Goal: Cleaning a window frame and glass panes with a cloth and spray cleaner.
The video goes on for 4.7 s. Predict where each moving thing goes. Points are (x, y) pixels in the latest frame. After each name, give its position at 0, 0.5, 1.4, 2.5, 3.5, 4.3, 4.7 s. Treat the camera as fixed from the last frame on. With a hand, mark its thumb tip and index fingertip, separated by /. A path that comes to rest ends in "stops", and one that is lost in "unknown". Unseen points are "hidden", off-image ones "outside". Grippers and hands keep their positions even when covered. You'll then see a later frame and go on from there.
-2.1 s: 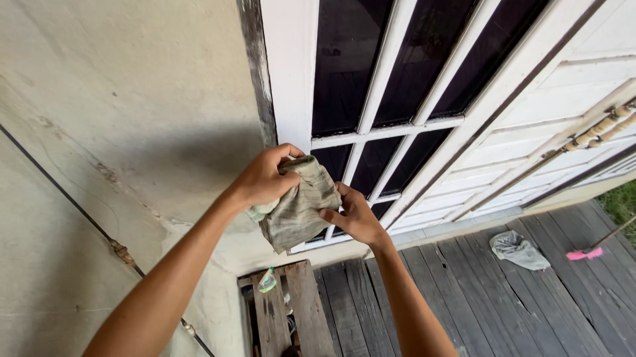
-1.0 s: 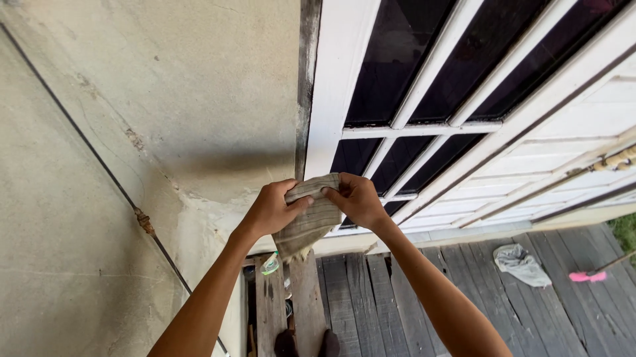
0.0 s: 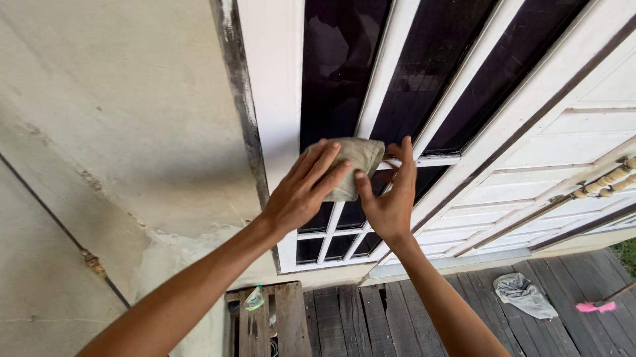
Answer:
folded grey-green cleaning cloth: (348, 169) (394, 63) outside (367, 140) (392, 104) (399, 42) (382, 85)
left hand: (319, 177)/(348, 161) (375, 85)/(413, 61) outside (365, 148)/(381, 136) (367, 133)/(401, 90) (383, 64)/(419, 27) (374, 98)/(396, 80)
right hand: (361, 172)/(393, 142) (384, 100)/(429, 49) outside (377, 153)/(385, 127) (398, 132)/(415, 81) (401, 72)/(427, 19) (376, 109)/(404, 81)

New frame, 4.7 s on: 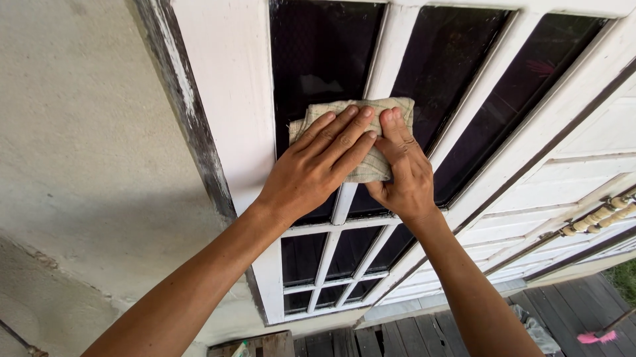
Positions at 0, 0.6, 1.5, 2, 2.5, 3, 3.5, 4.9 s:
folded grey-green cleaning cloth: (355, 137) (336, 192) (337, 240) (340, 243) (402, 257) (540, 108) (535, 37) (406, 209)
left hand: (347, 149)/(369, 132) (332, 203)/(348, 190) (324, 247)/(339, 231) (330, 251)/(341, 228) (382, 291)/(408, 242) (466, 153)/(522, 94) (529, 68)/(575, 25) (410, 225)/(429, 210)
right hand: (351, 161)/(378, 132) (339, 219)/(353, 190) (346, 246)/(347, 224) (378, 260)/(389, 245) (396, 256)/(436, 223) (505, 147)/(614, 94) (536, 81)/(595, 10) (425, 232)/(426, 204)

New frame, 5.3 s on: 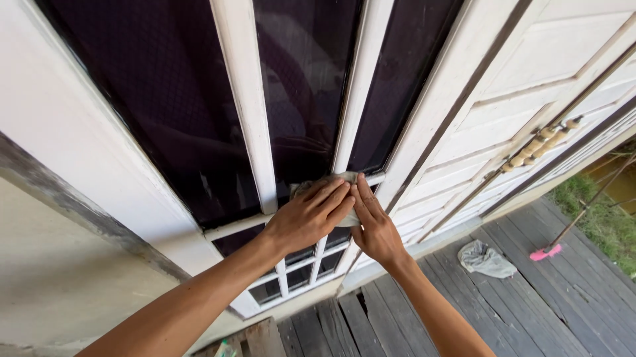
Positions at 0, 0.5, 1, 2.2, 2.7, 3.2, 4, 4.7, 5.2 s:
folded grey-green cleaning cloth: (331, 197) (368, 92) outside (346, 109) (338, 165) (333, 193) (360, 175) (407, 0) outside
left hand: (339, 211)/(349, 196) (366, 113)/(401, 80) (363, 17)/outside (346, 123)/(362, 100) (338, 178)/(351, 161) (331, 204)/(344, 189) (351, 185)/(369, 168) (399, 20)/outside (461, 3)/outside
right hand: (360, 221)/(353, 184) (402, 129)/(397, 74) (417, 49)/outside (372, 139)/(364, 99) (361, 189)/(351, 158) (348, 212)/(347, 186) (374, 203)/(378, 165) (423, 50)/outside (466, 49)/outside

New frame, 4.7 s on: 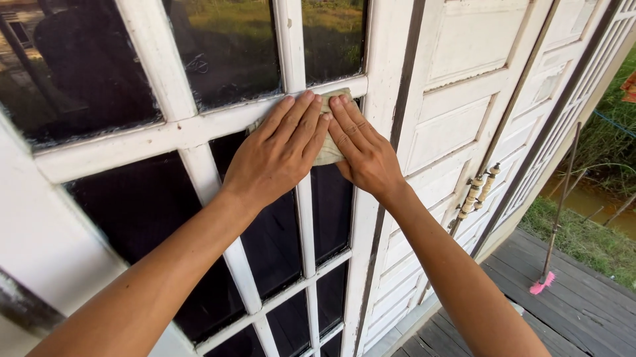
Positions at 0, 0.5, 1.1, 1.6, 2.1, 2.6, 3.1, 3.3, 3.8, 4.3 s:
folded grey-green cleaning cloth: (313, 126) (348, 116) (328, 102) (372, 83) (373, 121) (380, 80) (374, 98) (370, 124) (383, 93) (377, 134)
left hand: (311, 139)/(320, 114) (347, 121)/(354, 99) (330, 113)/(345, 87) (378, 85)/(390, 60) (375, 130)/(389, 106) (390, 83)/(404, 65) (377, 110)/(387, 93) (376, 137)/(384, 119) (389, 100)/(406, 83) (382, 149)/(389, 129)
right hand: (337, 147)/(326, 112) (366, 139)/(359, 101) (359, 127)/(349, 88) (393, 108)/(393, 59) (385, 141)/(391, 108) (408, 117)/(411, 68) (394, 137)/(389, 94) (390, 160)/(387, 121) (408, 134)/(408, 89) (396, 173)/(390, 134)

